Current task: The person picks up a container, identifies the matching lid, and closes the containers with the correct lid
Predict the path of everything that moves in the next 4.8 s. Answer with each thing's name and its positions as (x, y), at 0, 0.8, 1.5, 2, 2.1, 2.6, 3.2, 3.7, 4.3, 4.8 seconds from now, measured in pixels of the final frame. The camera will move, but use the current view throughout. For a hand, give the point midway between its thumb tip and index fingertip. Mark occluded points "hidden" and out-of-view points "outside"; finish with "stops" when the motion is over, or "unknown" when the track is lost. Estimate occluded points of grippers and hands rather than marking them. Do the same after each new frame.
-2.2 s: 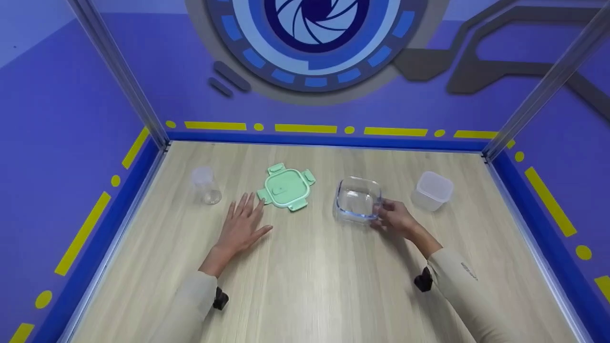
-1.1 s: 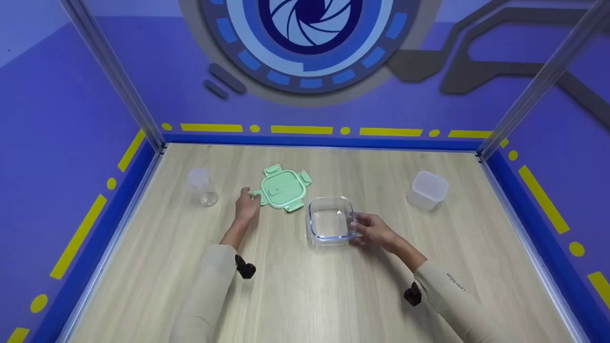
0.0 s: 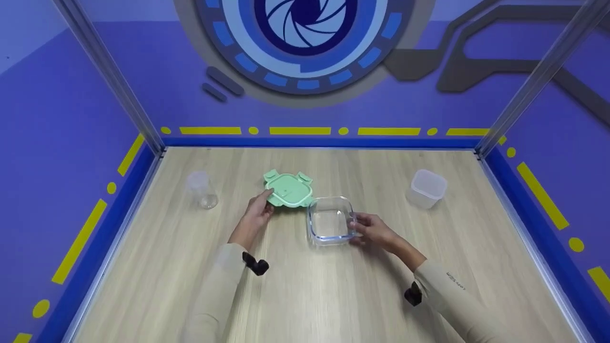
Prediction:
mint green snap-lock lid: (290, 190) (288, 185) (328, 190) (330, 208) stops
left hand: (278, 195) (282, 188) (314, 200) (320, 220) (320, 221) (315, 225) (321, 216) (322, 216) (325, 217) (335, 221)

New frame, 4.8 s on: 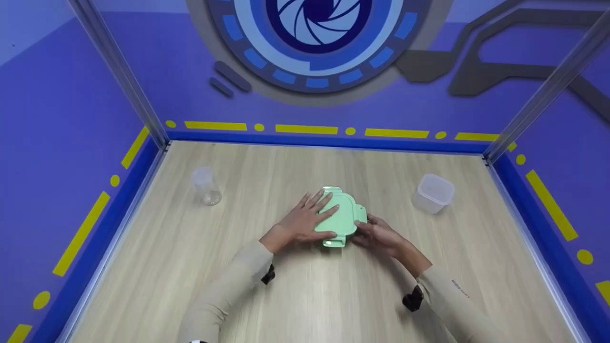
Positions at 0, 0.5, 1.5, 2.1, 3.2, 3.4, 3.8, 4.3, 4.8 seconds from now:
mint green snap-lock lid: (335, 213) (334, 214) (337, 219) (337, 218) (336, 222) (337, 224) (343, 228) (341, 225) (339, 223)

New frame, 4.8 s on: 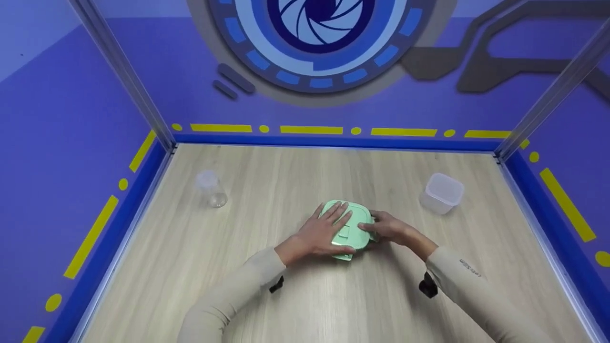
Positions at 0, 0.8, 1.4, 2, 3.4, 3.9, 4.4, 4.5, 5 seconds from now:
mint green snap-lock lid: (345, 225) (345, 220) (345, 219) (345, 220) (339, 201) (338, 201) (338, 200) (337, 201) (335, 205)
right hand: (362, 223) (368, 226) (366, 226) (364, 226) (360, 208) (360, 199) (360, 202) (358, 201) (354, 194)

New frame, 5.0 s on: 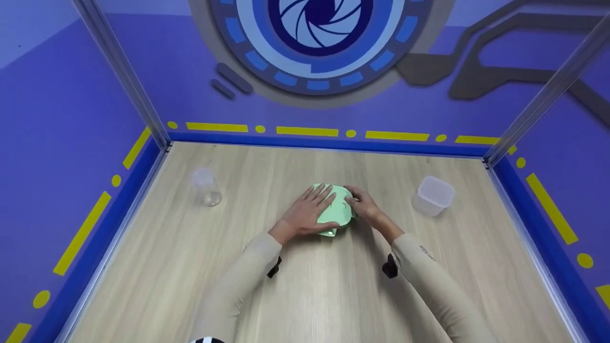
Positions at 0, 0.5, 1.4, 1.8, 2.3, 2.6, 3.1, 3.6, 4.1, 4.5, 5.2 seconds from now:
right hand: (349, 195) (354, 204) (354, 216) (351, 216) (352, 215) (351, 215) (349, 214) (347, 212) (352, 207) (351, 208) (351, 203)

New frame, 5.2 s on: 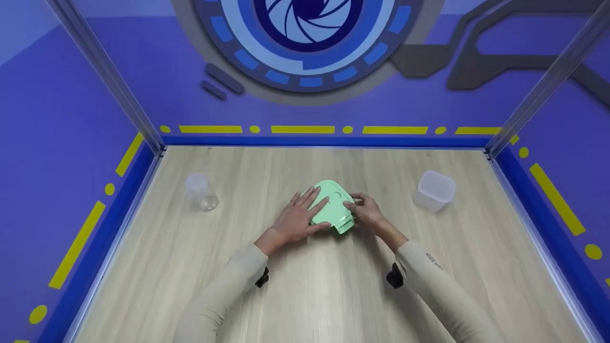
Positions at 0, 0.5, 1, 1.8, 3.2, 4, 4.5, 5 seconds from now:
right hand: (349, 202) (348, 205) (345, 202) (348, 199) (348, 219) stops

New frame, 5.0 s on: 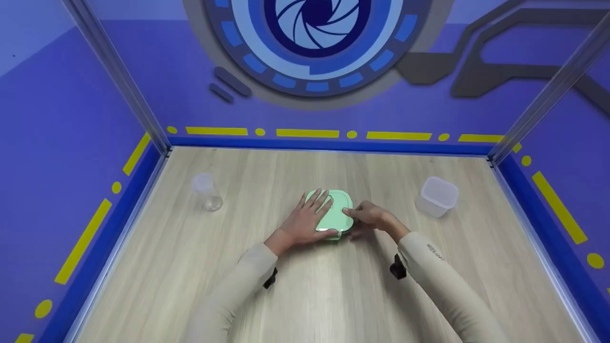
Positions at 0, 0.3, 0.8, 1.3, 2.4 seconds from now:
mint green snap-lock lid: (330, 211) (329, 210) (330, 211) (331, 209) (334, 181)
right hand: (348, 221) (348, 221) (352, 218) (354, 217) (358, 188)

